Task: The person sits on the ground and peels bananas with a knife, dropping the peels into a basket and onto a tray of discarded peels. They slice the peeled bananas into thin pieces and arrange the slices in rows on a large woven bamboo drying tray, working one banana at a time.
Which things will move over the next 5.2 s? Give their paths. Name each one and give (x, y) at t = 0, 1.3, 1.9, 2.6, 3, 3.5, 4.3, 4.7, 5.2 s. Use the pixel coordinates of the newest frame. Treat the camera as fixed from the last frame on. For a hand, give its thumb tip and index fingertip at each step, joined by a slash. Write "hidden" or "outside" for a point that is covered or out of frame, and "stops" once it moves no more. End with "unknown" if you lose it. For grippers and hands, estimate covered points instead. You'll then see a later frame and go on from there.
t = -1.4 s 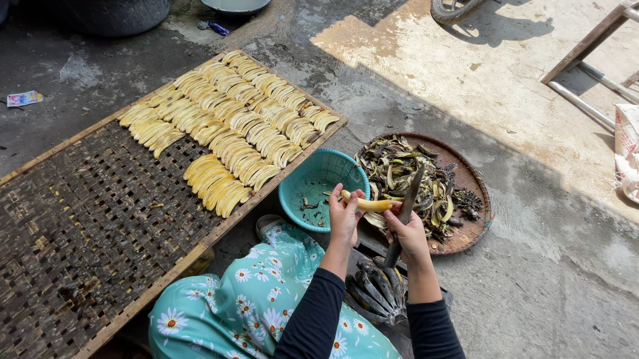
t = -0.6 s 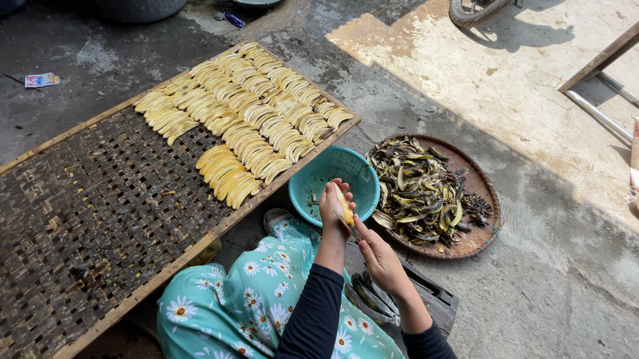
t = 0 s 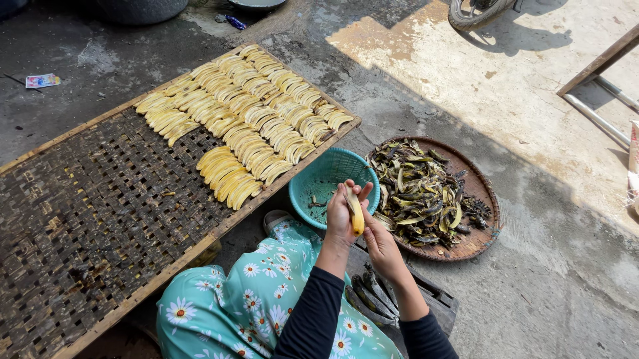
kitchen knife: (361, 211) (286, 146) (299, 151) (297, 158) (298, 157) (306, 157) (463, 297) (436, 293) (417, 273)
pale peeled banana: (354, 209) (199, 137) (215, 147) (188, 134) (211, 142) (213, 148) (205, 145) stops
bunch of dark bananas: (374, 295) (374, 295) (374, 295) (374, 295) (374, 295) (374, 295) (374, 295) (390, 292) (391, 297)
left hand: (340, 182)/(350, 185) (208, 141)/(202, 133) (215, 147)/(215, 141) (194, 128)/(191, 130) (203, 137)/(203, 140) (202, 150)/(201, 151) (396, 165)/(398, 153) (382, 279)/(372, 253) (392, 280)/(392, 263)
right hand: (364, 229)/(361, 207) (280, 136)/(275, 128) (297, 144)/(294, 136) (295, 150)/(292, 143) (296, 150)/(293, 144) (303, 150)/(301, 143) (445, 286)/(448, 281) (417, 288)/(424, 282) (401, 289)/(409, 280)

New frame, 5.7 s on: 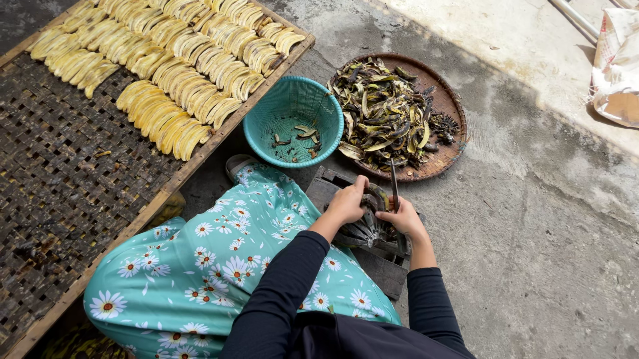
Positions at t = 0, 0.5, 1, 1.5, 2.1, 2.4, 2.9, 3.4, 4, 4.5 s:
kitchen knife: (396, 201) (413, 217) (403, 233) (373, 219) (375, 212) (371, 210) (368, 196) (406, 214) (393, 214) (388, 218)
bunch of dark bananas: (365, 219) (367, 227) (365, 228) (362, 211) (361, 210) (362, 210) (354, 214) (357, 213) (358, 204) (357, 201)
small blackened banana: hidden hidden hidden hidden hidden (357, 194) (341, 175) (313, 148) (309, 138) (309, 138)
left hand: (367, 211)/(365, 186) (368, 217)/(381, 195) (369, 230)/(382, 209) (363, 201)/(359, 190) (365, 202)/(359, 186) (365, 200)/(358, 190) (351, 176)/(338, 168) (325, 143)/(310, 145) (367, 249)/(364, 225) (357, 211)/(357, 205)
right hand: (373, 213)/(381, 196) (400, 210)/(403, 200) (400, 230)/(405, 222) (379, 239)/(379, 211) (384, 240)/(378, 210) (381, 232)/(376, 203) (373, 214)/(370, 191) (399, 215)/(401, 202) (375, 217)/(381, 224) (373, 203)/(372, 210)

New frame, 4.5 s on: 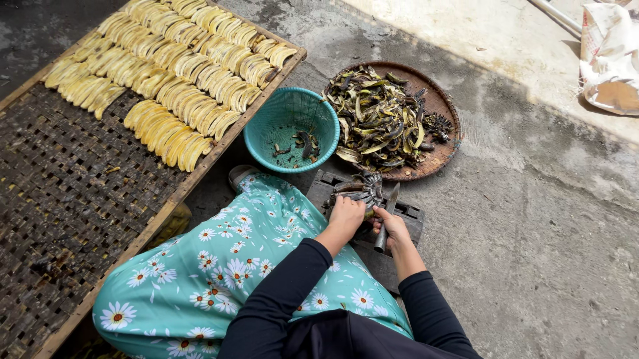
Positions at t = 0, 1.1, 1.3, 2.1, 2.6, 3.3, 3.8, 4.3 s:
kitchen knife: (387, 214) (370, 195) (374, 194) (367, 189) (388, 204) (349, 152) (361, 137) (410, 72)
bunch of dark bananas: (356, 199) (349, 193) (350, 193) (344, 191) (352, 198) stops
ripe yellow-fleshed banana: hidden (336, 188) (338, 189) (336, 186) (337, 152) (342, 153) (350, 144) (350, 146)
left hand: (357, 211)/(357, 205) (349, 190)/(353, 183) (349, 191)/(353, 184) (354, 193)/(355, 185) (337, 140)/(339, 141) (341, 140)/(343, 138) (353, 151)/(358, 136) (348, 140)/(356, 138)
right hand: (372, 201)/(372, 209) (376, 210)/(376, 205) (380, 209)/(381, 205) (374, 203)/(376, 200) (383, 191)/(387, 175) (350, 160)/(356, 132) (365, 137)/(365, 136) (403, 57)/(421, 64)

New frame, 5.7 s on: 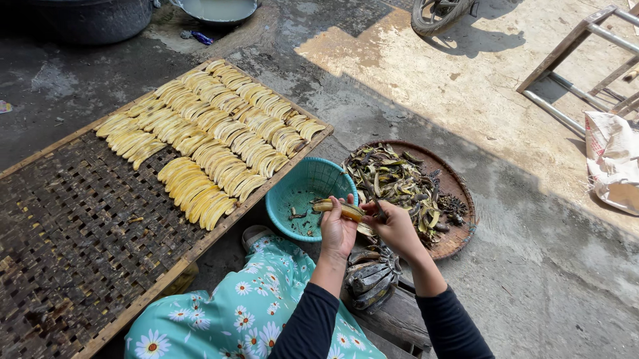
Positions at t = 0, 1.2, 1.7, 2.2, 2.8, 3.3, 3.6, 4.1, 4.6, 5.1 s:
kitchen knife: (379, 210) (384, 216) (343, 237) (327, 241) (331, 220) (306, 193) (272, 141) (191, 127) (180, 141) (177, 143)
ripe yellow-fleshed banana: (339, 208) (352, 206) (321, 217) (315, 216) (325, 222) (300, 215) (250, 170) (139, 131) (161, 160) (141, 171)
left hand: (334, 199)/(336, 199) (326, 197)/(336, 184) (299, 196)/(309, 189) (292, 196)/(304, 192) (307, 197)/(317, 195) (291, 186)/(306, 182) (258, 171)/(264, 169) (152, 140)/(148, 130) (167, 170)/(159, 160) (126, 162)/(133, 159)
right hand: (364, 218)/(363, 208) (358, 227)/(363, 216) (347, 251)/(343, 224) (337, 253)/(331, 227) (336, 234)/(329, 209) (312, 208)/(310, 180) (276, 155)/(281, 127) (176, 103)/(169, 122) (169, 154)/(172, 151) (164, 151)/(169, 149)

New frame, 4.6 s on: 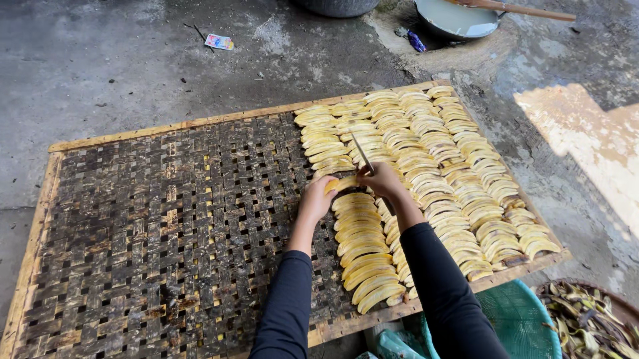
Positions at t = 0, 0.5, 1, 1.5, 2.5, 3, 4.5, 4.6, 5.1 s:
kitchen knife: (370, 170) (367, 170) (372, 170) (350, 169) outside outside outside stops
ripe yellow-fleshed banana: (342, 183) (316, 182) (338, 174) (342, 182) stops
left hand: (338, 192)/(337, 177) (308, 164)/(313, 163) (334, 167)/(333, 159) (325, 185)/(331, 177) outside outside outside outside outside
right hand: (352, 178)/(354, 175) (349, 174)/(353, 171) (352, 173)/(353, 173) (351, 172)/(352, 168) outside outside outside stops

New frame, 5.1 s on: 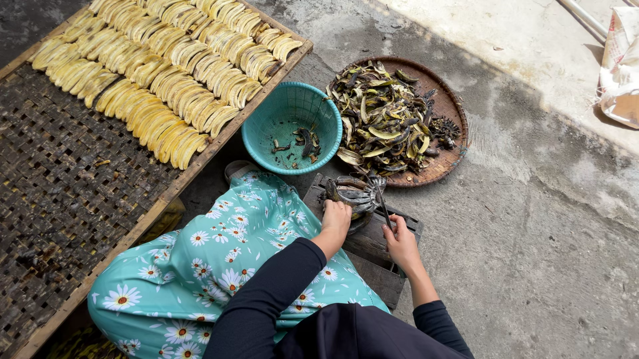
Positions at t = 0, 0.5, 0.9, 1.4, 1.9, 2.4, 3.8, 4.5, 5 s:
kitchen knife: (385, 214) (384, 219) (368, 215) (366, 214) (364, 213) (361, 204) (347, 150) (400, 104) (363, 106)
bunch of dark bananas: (352, 199) (352, 197) (349, 194) (347, 195) (344, 195) (337, 212) stops
dark green-skinned banana: hidden hidden (342, 205) (340, 203) (339, 203) (338, 196) (340, 160) (354, 155) (341, 133)
left hand: (342, 216)/(341, 206) (357, 229)/(357, 206) (352, 213)/(353, 204) (353, 209)/(352, 203) (354, 209)/(352, 204) (357, 221)/(354, 210) (344, 148)/(352, 146) (350, 180)/(363, 147) (336, 127)/(338, 121)
right hand: (383, 227)/(388, 220) (379, 226)/(384, 216) (371, 230)/(374, 225) (369, 230)/(374, 233) (367, 227)/(372, 229) (361, 221)/(365, 221) (347, 162)/(360, 138) (388, 95)/(383, 101) (350, 120)/(349, 113)

